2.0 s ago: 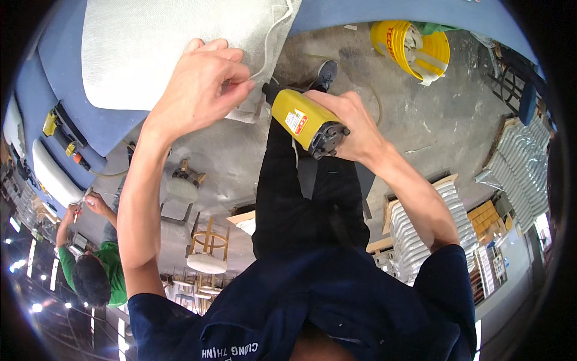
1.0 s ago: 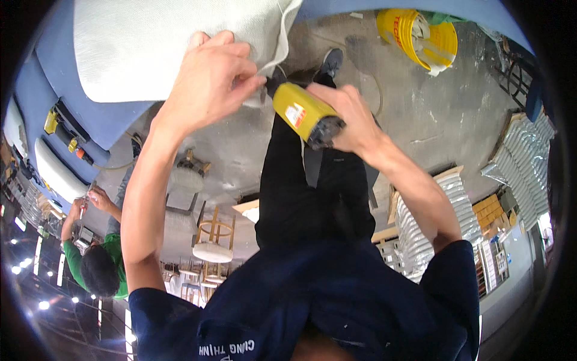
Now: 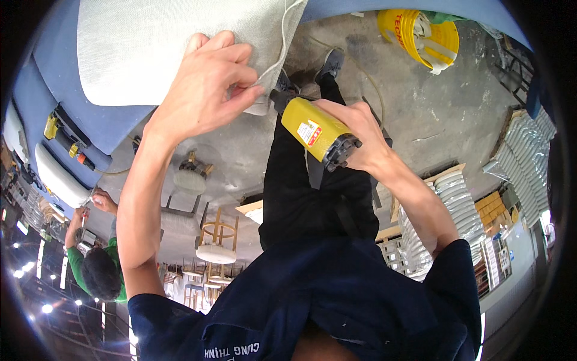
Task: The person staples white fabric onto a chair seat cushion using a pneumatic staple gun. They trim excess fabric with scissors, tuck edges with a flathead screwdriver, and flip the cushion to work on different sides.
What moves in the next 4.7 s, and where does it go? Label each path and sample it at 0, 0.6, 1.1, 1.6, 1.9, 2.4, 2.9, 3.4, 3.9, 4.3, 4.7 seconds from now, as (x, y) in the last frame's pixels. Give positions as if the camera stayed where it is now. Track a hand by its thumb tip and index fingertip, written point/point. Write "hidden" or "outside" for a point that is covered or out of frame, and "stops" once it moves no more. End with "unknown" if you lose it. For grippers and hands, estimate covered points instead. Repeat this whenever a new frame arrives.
yellow and black pneumatic staple gun: (316, 131) (332, 129) (464, 78) hidden hidden hidden hidden hidden hidden hidden hidden
white fabric seat cushion: (170, 36) outside hidden outside outside outside outside outside outside outside outside
left hand: (252, 93)/(234, 92) (249, 110)/(249, 73) unknown
right hand: (314, 146)/(308, 110) (343, 166)/(347, 134) (473, 80)/(478, 76) unknown

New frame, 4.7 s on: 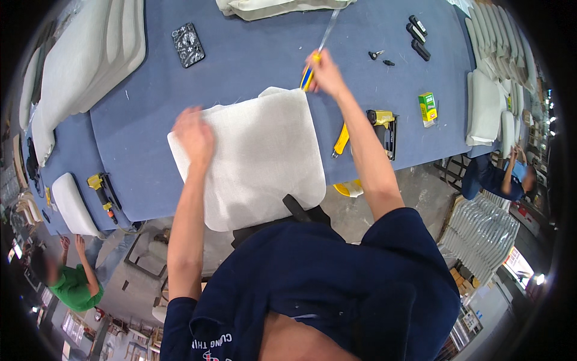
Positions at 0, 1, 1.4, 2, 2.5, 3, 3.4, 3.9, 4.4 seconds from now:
white fabric seat cushion: (257, 158) (250, 154) (249, 155) (250, 161) (254, 160) (246, 160) (255, 160) (258, 158) (253, 45)
long screwdriver with yellow and blue handle: (319, 52) (313, 51) (312, 39) (332, 70) (358, 83) stops
left hand: (204, 123)/(199, 105) (284, 91)/(280, 94) (283, 91)/(279, 95) (283, 89)/(280, 94) (227, 145)/(210, 128) (208, 151)/(186, 141) (203, 134)/(193, 119) (194, 130)/(173, 126) (62, 73)/(91, 50)
right hand: (307, 59)/(310, 58) (309, 49)/(308, 50) (297, 49)/(295, 47) (324, 72)/(323, 72) (307, 95)/(308, 86) (286, 90)/(288, 85) (209, 129)/(206, 115) (300, 88)/(314, 81) (436, 6)/outside

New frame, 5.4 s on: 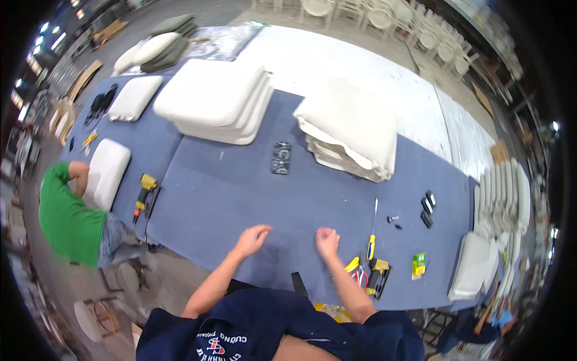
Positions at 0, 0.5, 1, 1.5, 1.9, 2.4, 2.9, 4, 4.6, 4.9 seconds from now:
long screwdriver with yellow and blue handle: (373, 233) (373, 233) (373, 233) (373, 233) (373, 233) (372, 228) (317, 257) (284, 249) (275, 251) (266, 249)
white fabric seat cushion: (207, 90) (207, 90) (202, 98) (163, 225) (228, 252) (257, 251) (257, 258) (252, 254) stops
left hand: (267, 232)/(269, 228) (217, 175)/(220, 169) (204, 122)/(208, 125) (135, 249)/(150, 241) (164, 245)/(157, 234) (222, 263)/(208, 247) (236, 285)/(217, 268) (248, 273)/(227, 257) (240, 276)/(224, 260) (240, 276)/(224, 259)
right hand: (318, 231)/(321, 224) (298, 190)/(310, 184) (273, 238)/(281, 227) (196, 246)/(188, 227) (256, 258)/(265, 239) (358, 240)/(373, 235) (323, 268)/(325, 258) (301, 241)/(295, 238) (289, 241)/(284, 236) (283, 243)/(276, 237)

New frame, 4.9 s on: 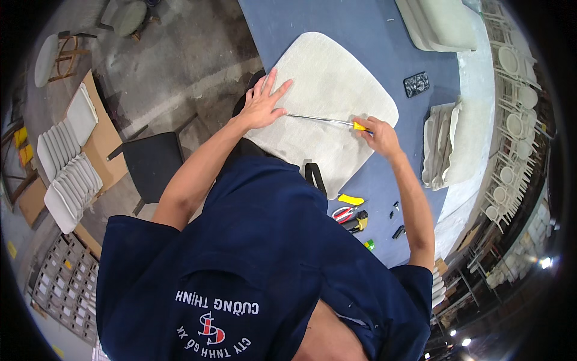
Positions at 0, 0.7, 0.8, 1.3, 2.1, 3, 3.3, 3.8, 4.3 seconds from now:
long screwdriver with yellow and blue handle: (344, 124) (341, 135) (340, 136) (340, 135) (336, 150) (331, 184) (326, 185) (333, 190) (301, 174)
left hand: (284, 111)/(292, 82) (283, 111)/(292, 81) (283, 111)/(292, 81) (288, 114)/(294, 83) (291, 118)/(297, 102) (315, 123)/(339, 97) unknown
right hand: (356, 136)/(355, 124) (352, 144)/(347, 138) (352, 145)/(346, 140) (353, 138)/(353, 137) (341, 157)/(345, 150) (325, 197)/(333, 187) (319, 197)/(328, 187) (316, 200)/(325, 188) (281, 174)/(283, 167)

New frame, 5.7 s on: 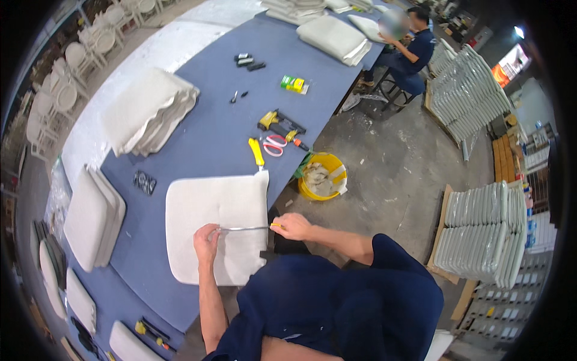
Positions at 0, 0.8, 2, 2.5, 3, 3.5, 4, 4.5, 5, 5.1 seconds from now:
long screwdriver with yellow and blue handle: (261, 227) (256, 220) (246, 221) (254, 220) (253, 230) (252, 232) (258, 224) (258, 211) (236, 138) (236, 138)
left hand: (220, 233)/(215, 228) (236, 236)/(223, 219) (245, 226)/(229, 205) stops
right hand: (273, 230)/(278, 228) (278, 224)/(275, 217) (275, 226)/(269, 215) (275, 229)/(271, 218) (272, 230)/(271, 237) (269, 230)/(270, 240) (272, 218)/(281, 231) (273, 206)/(279, 206) (218, 165)/(220, 162) (209, 177)/(216, 171)

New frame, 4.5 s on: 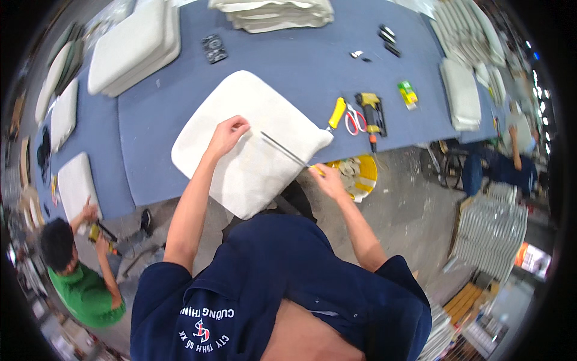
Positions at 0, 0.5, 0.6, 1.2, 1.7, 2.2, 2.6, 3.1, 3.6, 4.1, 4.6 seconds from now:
long screwdriver with yellow and blue handle: (302, 162) (338, 87) (338, 87) (338, 87) (338, 87) (338, 87) (338, 87) (338, 87) (338, 87) hidden hidden
white fabric seat cushion: (248, 144) (246, 142) (240, 144) (271, 116) (259, 106) (247, 117) (251, 122) (248, 122) (250, 121) (240, 95) (230, 63)
left hand: (244, 131)/(244, 131) (185, 167)/(187, 166) (183, 165)/(186, 163) (250, 190)/(223, 158) (237, 177)/(213, 154) (214, 156)/(196, 146) (206, 179)/(206, 180) (206, 186)/(208, 182) (208, 178)/(213, 177) (154, 128)/(162, 138) (225, 47)/(224, 19)
right hand: (312, 167)/(315, 170) (296, 90)/(298, 88) (279, 92)/(286, 92) (331, 55)/(324, 44) (315, 35)/(300, 35) (295, 123)/(309, 109) (312, 150)/(312, 151) (313, 148)/(308, 147) (313, 148)/(308, 146) (336, 74)/(327, 71) (313, 15)/(306, 21)

